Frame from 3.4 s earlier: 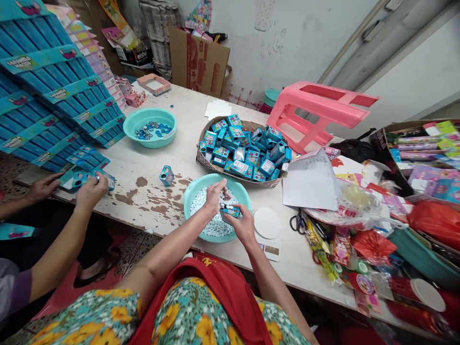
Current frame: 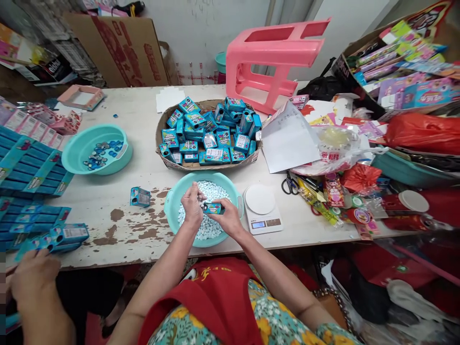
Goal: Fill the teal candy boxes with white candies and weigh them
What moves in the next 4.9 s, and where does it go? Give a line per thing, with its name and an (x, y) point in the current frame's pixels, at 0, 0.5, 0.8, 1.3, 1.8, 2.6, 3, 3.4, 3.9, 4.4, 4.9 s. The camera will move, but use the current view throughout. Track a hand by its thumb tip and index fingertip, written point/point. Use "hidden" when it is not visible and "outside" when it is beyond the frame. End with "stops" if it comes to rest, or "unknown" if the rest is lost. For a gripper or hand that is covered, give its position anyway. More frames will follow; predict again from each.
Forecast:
teal candy box: (212, 208) (217, 205) (252, 197) (263, 198) stops
teal candy box: (217, 154) (217, 154) (217, 154) (217, 154) (216, 148) (240, 213) (225, 207) (214, 208) stops
left hand: (196, 183)/(199, 193) (193, 178)/(195, 188) (209, 168)/(205, 163) (223, 156)/(209, 146) (222, 158)/(220, 151) (222, 211)/(215, 208) (206, 191)/(204, 193) (196, 183)/(197, 187) (196, 180)/(199, 189) (197, 180)/(200, 192) (201, 182)/(204, 191)
right hand: (211, 212)/(212, 203) (217, 207)/(221, 197) (256, 196)/(261, 188) (268, 197)/(280, 190) (261, 197)/(273, 185) (240, 212)/(243, 206) (220, 212)/(224, 203) (208, 213)/(210, 203) (209, 211)/(211, 201) (207, 212)/(210, 202) (212, 210)/(213, 200)

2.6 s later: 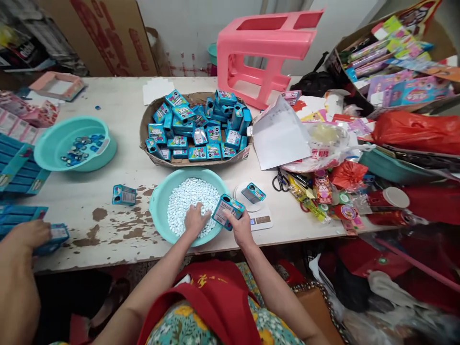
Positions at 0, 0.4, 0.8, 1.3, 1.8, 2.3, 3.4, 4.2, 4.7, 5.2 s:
teal candy box: (228, 212) (211, 206) (199, 207) (198, 204) (197, 206) (199, 204) (209, 202) (202, 208) stops
left hand: (210, 210)/(203, 207) (190, 190)/(189, 191) (179, 181)/(180, 185) (178, 178)/(182, 188) (179, 178)/(182, 191) (183, 181)/(186, 190) (195, 204)/(192, 206) (183, 181)/(185, 191) (181, 178)/(187, 191) (188, 178)/(191, 191)
right hand: (225, 211)/(230, 205) (205, 211)/(210, 202) (193, 212)/(195, 202) (193, 211)/(196, 201) (191, 212)/(195, 201) (196, 209)/(198, 199) (204, 206)/(209, 197) (197, 212)/(200, 203) stops

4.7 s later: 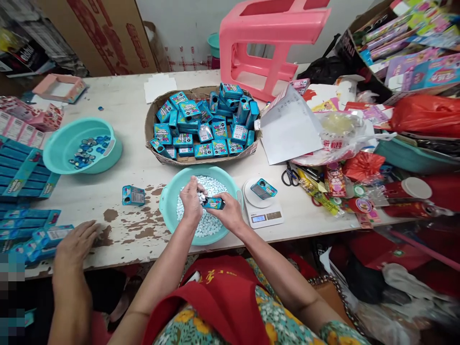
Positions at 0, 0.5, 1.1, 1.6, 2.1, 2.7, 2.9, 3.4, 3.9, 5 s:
teal candy box: (264, 189) (264, 189) (264, 189) (264, 189) (227, 197) (244, 196) (266, 190) (266, 190) (266, 190) (232, 199)
teal candy box: (213, 203) (211, 206) (267, 218) (308, 210) (306, 213) stops
left hand: (192, 178)/(198, 191) (198, 178)/(202, 191) (203, 188)/(204, 194) (208, 187)/(210, 192) (208, 169)/(211, 181) (203, 178)/(202, 184) (209, 196)/(206, 193) (208, 190)/(207, 191) (230, 182)/(230, 183) (208, 184)/(217, 187)
right hand: (209, 210)/(212, 201) (208, 210)/(210, 200) (273, 221)/(278, 212) (299, 202)/(318, 197) (229, 201)/(232, 190) (248, 200)/(251, 189) (268, 192)/(273, 185) (312, 200)/(317, 196) (325, 215)/(338, 213) (232, 206)/(236, 196)

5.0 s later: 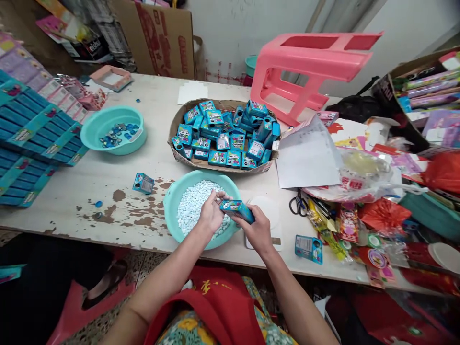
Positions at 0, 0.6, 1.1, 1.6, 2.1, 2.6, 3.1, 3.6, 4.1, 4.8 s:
teal candy box: (236, 210) (203, 187) (142, 188) (81, 190) stops
teal candy box: (308, 248) (308, 248) (312, 242) (271, 213) (271, 213) (272, 212) (226, 212) (245, 211) (272, 211) (272, 211)
left hand: (217, 189)/(225, 194) (200, 193)/(197, 181) unknown
right hand: (235, 217)/(241, 208) (265, 224)/(282, 213) (312, 242)/(321, 243) (291, 224)/(297, 216) (307, 238)/(305, 234) (273, 213)/(278, 207) (224, 216)/(228, 205) (245, 213)/(249, 204) (276, 215)/(289, 208) (289, 225)/(305, 212)

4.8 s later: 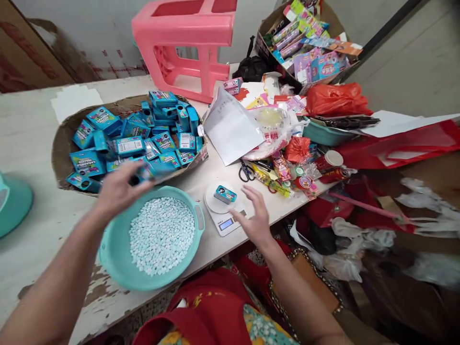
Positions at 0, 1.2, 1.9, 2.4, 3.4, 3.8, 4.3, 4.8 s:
teal candy box: (142, 174) (172, 249) (159, 244) (158, 238) (158, 245) (170, 236) (155, 248) (156, 244)
left hand: (156, 182)/(151, 167) (148, 231)/(150, 234) (129, 222)/(133, 224) (123, 221)/(130, 227) (135, 225)/(139, 227) (170, 235)/(168, 237) (121, 232)/(126, 235) (122, 226)/(130, 231)
right hand: (232, 212)/(239, 191) (170, 256)/(174, 241) (158, 249)/(157, 235) (157, 246)/(156, 234) (157, 254)/(161, 237) (168, 243)/(173, 229) (157, 253)/(156, 241) (156, 251)/(156, 238)

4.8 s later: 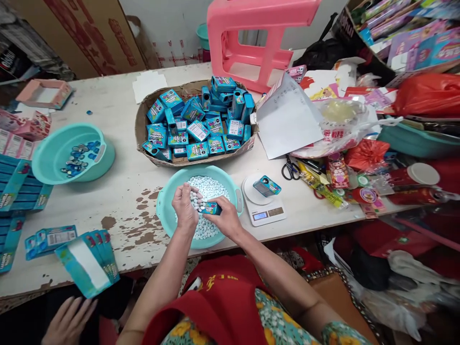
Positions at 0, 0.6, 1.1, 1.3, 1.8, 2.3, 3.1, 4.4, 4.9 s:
teal candy box: (267, 186) (267, 186) (267, 186) (267, 186) (267, 186) (267, 186) (271, 183) (238, 204) (257, 190)
teal candy box: (208, 208) (215, 207) (223, 206) (223, 208) (219, 206) (295, 208) (316, 205) stops
left hand: (188, 184)/(190, 191) (187, 181)/(193, 191) (181, 179)/(187, 190) (185, 180)/(191, 191) (193, 181)/(197, 191) (218, 210)/(211, 206) (194, 191)/(196, 200) (233, 195)/(233, 198) (202, 193)/(202, 196)
right hand: (205, 215)/(207, 204) (211, 214)/(214, 202) (220, 214)/(223, 201) (220, 215)/(223, 202) (215, 213)/(217, 201) (293, 213)/(299, 204) (271, 186)/(277, 179) (236, 211)/(238, 199) (262, 197)/(266, 186)

